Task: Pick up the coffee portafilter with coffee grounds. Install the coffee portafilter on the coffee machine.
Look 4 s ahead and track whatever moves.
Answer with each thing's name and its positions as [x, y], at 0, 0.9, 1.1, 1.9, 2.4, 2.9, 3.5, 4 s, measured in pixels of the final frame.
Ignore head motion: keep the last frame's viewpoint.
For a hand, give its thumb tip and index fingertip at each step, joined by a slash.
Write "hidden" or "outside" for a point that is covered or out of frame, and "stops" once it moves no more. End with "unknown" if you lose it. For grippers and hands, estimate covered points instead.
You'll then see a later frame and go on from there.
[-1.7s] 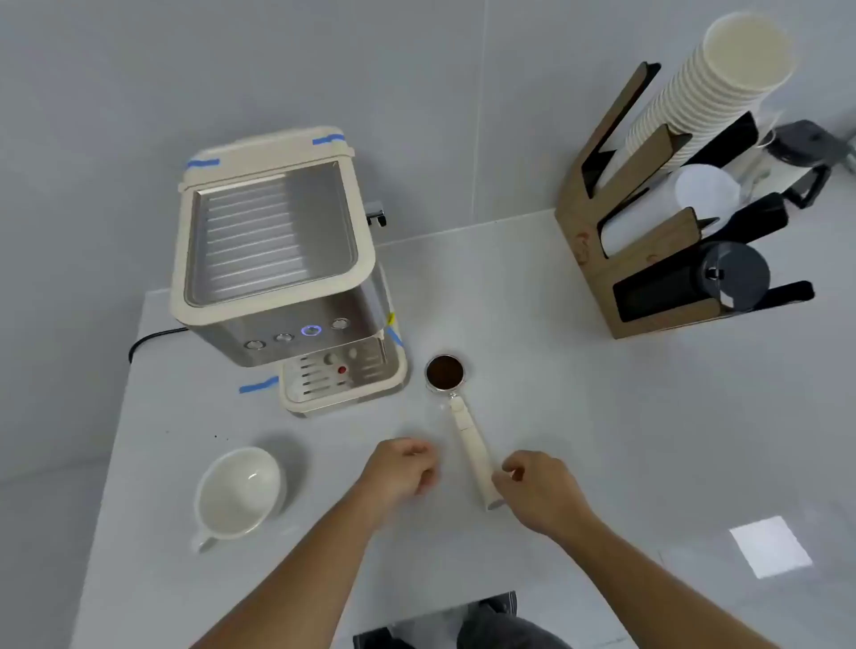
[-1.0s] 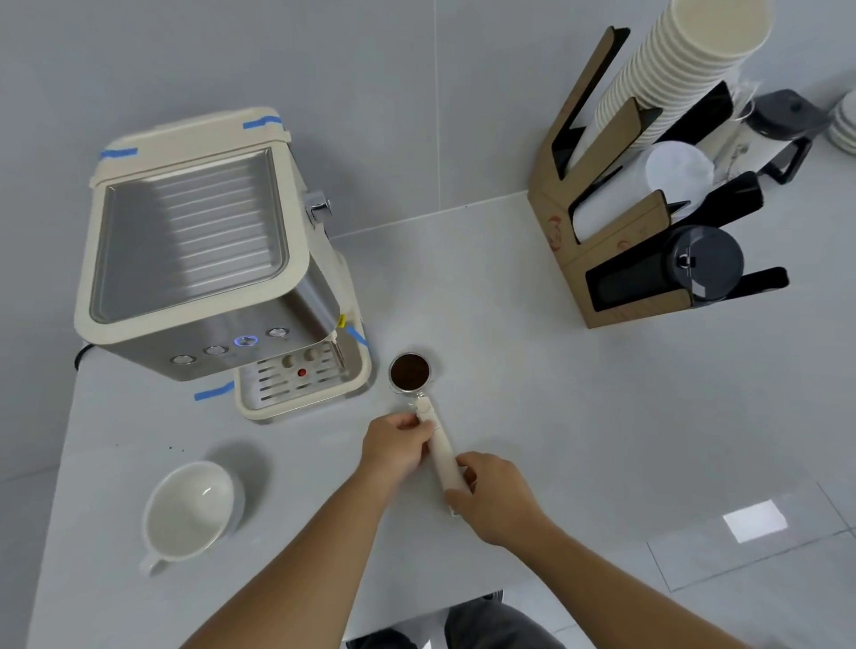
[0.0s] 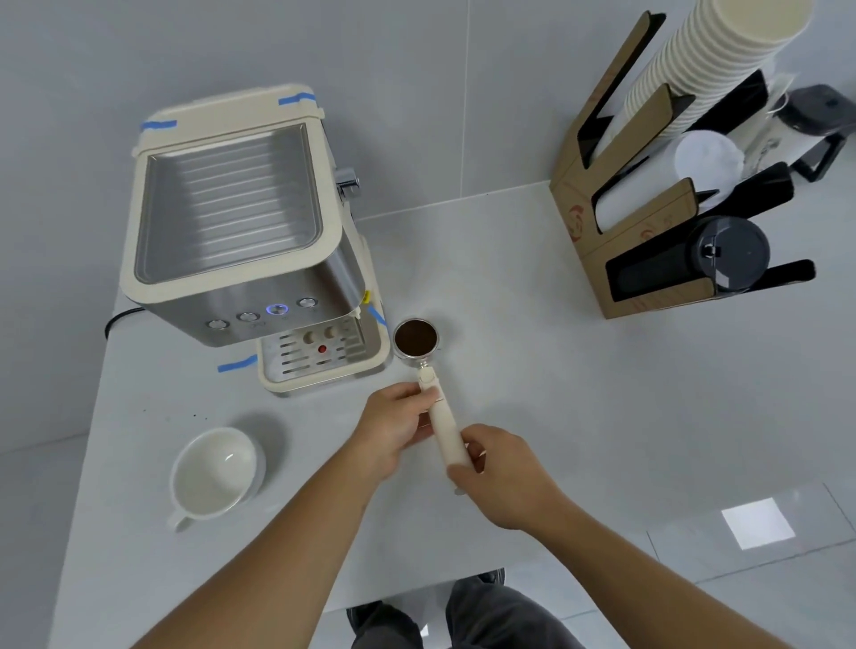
cream-handled portafilter: [437, 404] [403, 429] [378, 439] [302, 467] [303, 459] [291, 417] [298, 388] [289, 372]
left hand: [437, 393]/[440, 394] [404, 409]/[409, 410] [379, 419]/[384, 417] [294, 446]/[303, 439] [176, 350]/[181, 342] [232, 233]/[244, 208] [262, 227]/[267, 170] [264, 225]/[266, 169]
right hand: [454, 463]/[458, 456] [407, 479]/[403, 459] [381, 494]/[375, 468] [304, 529]/[300, 500] [307, 516]/[305, 498] [286, 465]/[282, 436] [289, 434]/[287, 409] [276, 414]/[272, 389]

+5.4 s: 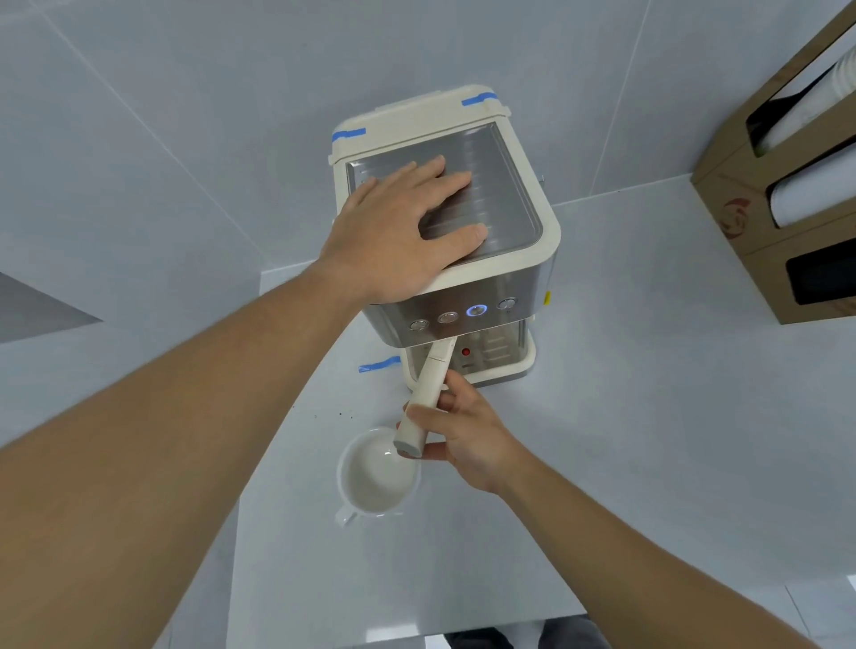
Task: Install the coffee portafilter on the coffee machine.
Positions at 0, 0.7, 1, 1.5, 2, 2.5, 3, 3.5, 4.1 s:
cream-handled portafilter: [433, 369] [392, 364] [389, 362] [388, 361] [407, 367] [443, 370] [469, 367] stops
right hand: [404, 413]/[409, 375] [354, 377]/[375, 358] [351, 375]/[372, 356] [354, 377]/[373, 359] [372, 396]/[385, 363] [420, 397]/[423, 382] [451, 421]/[449, 388] [451, 421]/[450, 386] [461, 407]/[456, 401]

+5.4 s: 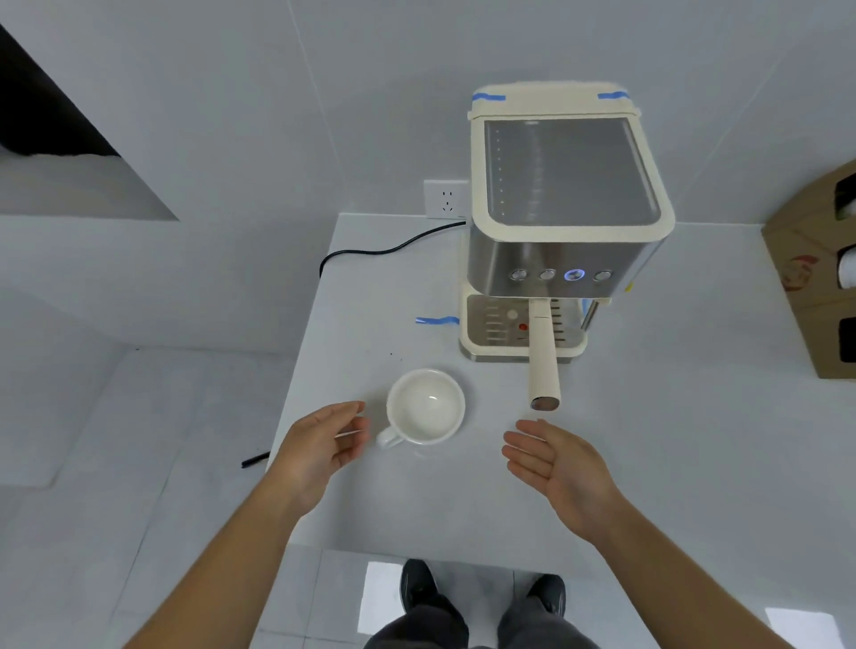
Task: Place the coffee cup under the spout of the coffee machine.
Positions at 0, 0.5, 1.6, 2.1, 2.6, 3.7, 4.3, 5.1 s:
white coffee cup: [427, 405] [427, 405] [427, 406] [481, 404] [533, 390] [532, 324] [533, 320] [534, 310]
left hand: [354, 411]/[366, 412] [375, 417]/[388, 413] [394, 407]/[404, 398] [446, 399]/[455, 389] [496, 383]/[506, 373] [494, 316]/[503, 317] [480, 331]/[483, 338] [481, 315]/[481, 320]
right hand: [533, 426]/[515, 429] [455, 423]/[451, 424] [459, 417]/[455, 403] [515, 425]/[512, 416] [570, 411]/[558, 396] [566, 357]/[555, 337] [564, 346]/[562, 331] [558, 331]/[557, 313]

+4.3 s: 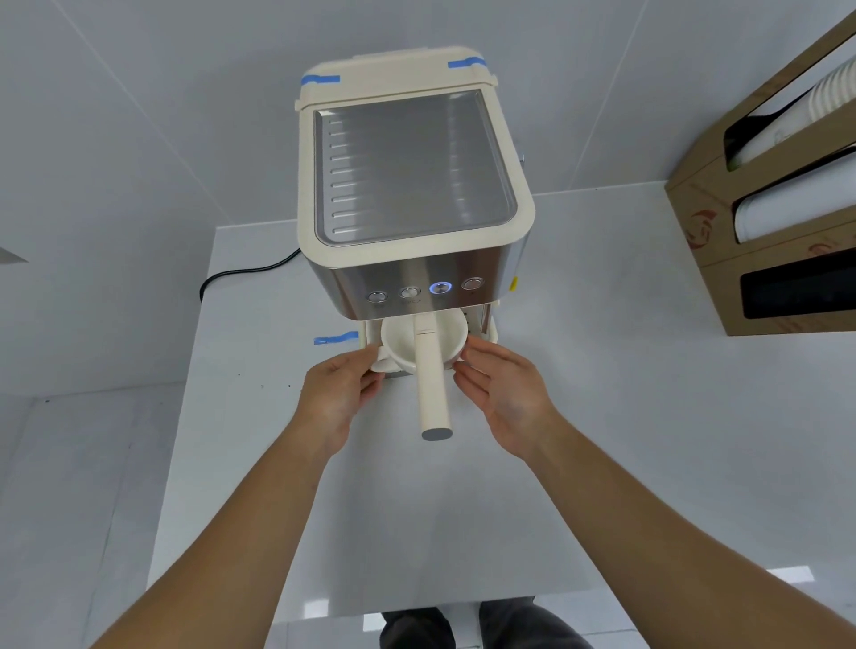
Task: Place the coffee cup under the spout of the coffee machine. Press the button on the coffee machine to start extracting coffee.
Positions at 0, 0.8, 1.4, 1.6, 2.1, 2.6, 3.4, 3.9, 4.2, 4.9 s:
left hand: [374, 350]/[381, 356] [375, 331]/[376, 335] [376, 324]/[374, 334] [377, 323]/[373, 334] [366, 355]/[376, 360] [359, 360]/[374, 352] [373, 251]/[369, 210] [384, 237]/[390, 191] [383, 233]/[389, 185] [376, 224]/[390, 177]
right hand: [461, 357]/[457, 341] [452, 342]/[447, 322] [454, 343]/[445, 324] [456, 342]/[447, 324] [478, 349]/[466, 339] [529, 302]/[511, 282] [452, 267]/[432, 210] [438, 287]/[432, 216] [438, 282]/[434, 211] [454, 236]/[433, 212]

